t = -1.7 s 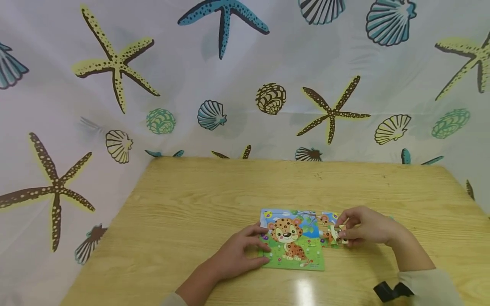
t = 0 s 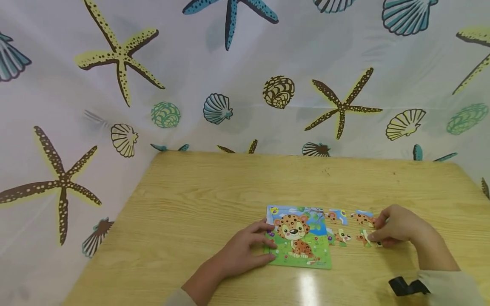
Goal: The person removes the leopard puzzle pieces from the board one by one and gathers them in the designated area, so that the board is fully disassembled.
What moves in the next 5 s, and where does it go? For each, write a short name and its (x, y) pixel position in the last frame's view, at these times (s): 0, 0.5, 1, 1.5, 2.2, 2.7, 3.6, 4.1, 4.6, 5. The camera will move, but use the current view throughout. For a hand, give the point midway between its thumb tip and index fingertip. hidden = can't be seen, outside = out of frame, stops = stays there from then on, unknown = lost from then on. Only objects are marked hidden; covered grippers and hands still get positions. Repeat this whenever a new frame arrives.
blue and green edge puzzle piece: (318, 235) (318, 235) (318, 235) (316, 235) (318, 234) (322, 231) (364, 217) (384, 219) (408, 227) (410, 237)
right hand: (347, 225) (306, 215) (292, 220) (295, 228) (299, 222) (305, 214) (344, 201) (360, 204) (380, 213) (380, 222)

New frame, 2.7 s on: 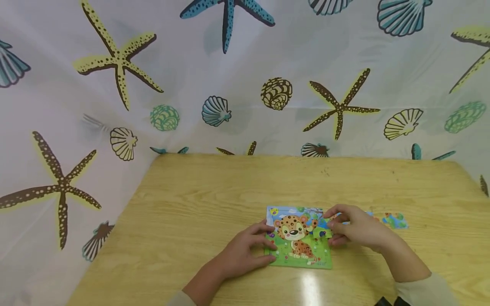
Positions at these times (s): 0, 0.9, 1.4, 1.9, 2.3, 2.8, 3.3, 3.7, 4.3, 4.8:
blue and green edge puzzle piece: (322, 232) (364, 217) (384, 219) (407, 227) (409, 237) (406, 239) (400, 237) (398, 237) hidden hidden
right hand: (305, 215) (343, 202) (360, 204) (379, 213) (380, 222) (378, 227) (375, 226) (374, 225) (348, 226) (319, 226)

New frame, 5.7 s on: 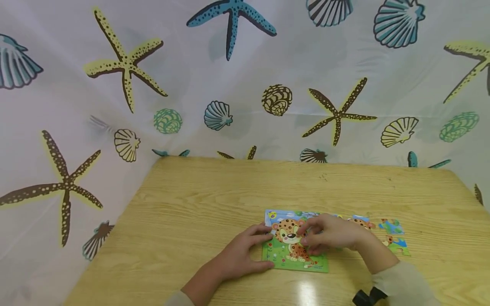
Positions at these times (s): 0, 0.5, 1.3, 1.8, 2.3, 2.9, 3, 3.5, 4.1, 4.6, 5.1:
green grass corner puzzle piece: (279, 258) (279, 258) (277, 254) (281, 253) (299, 252) (324, 256) (327, 256) (340, 258) (338, 263) (332, 262) (332, 262)
right hand: (282, 229) (264, 231) (263, 232) (270, 233) (283, 235) (305, 241) (308, 241) (319, 242) (317, 249) (315, 250) (302, 243)

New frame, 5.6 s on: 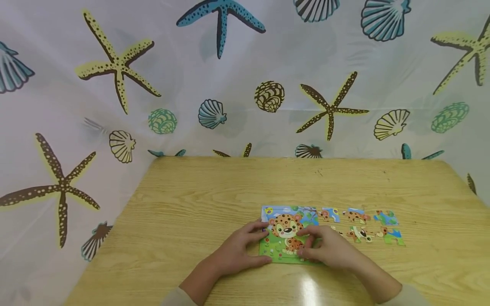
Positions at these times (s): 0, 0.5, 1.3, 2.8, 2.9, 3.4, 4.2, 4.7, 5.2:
puzzle piece with leopard legs: (292, 249) (289, 248) (294, 244) (336, 247) (340, 248) (358, 253) (366, 256) stops
right hand: (278, 235) (277, 238) (286, 235) (318, 234) (322, 235) (337, 240) (342, 243) (338, 240) (309, 234)

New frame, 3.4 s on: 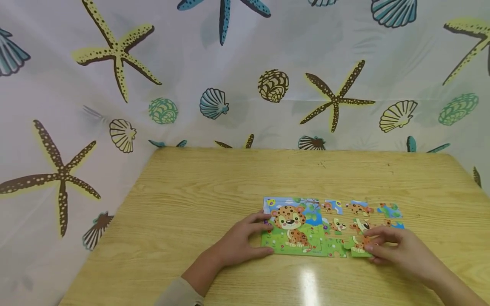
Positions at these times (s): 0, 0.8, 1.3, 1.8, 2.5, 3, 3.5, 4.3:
puzzle piece with leopard legs: (361, 247) (369, 250) stops
green corner puzzle piece with leopard tail: (312, 244) (312, 244) (312, 244) (312, 244) (311, 243) (312, 241) (341, 237) hidden
right hand: (339, 233) (344, 236) (340, 233) (311, 227) (287, 229) (294, 224) (319, 222) unknown

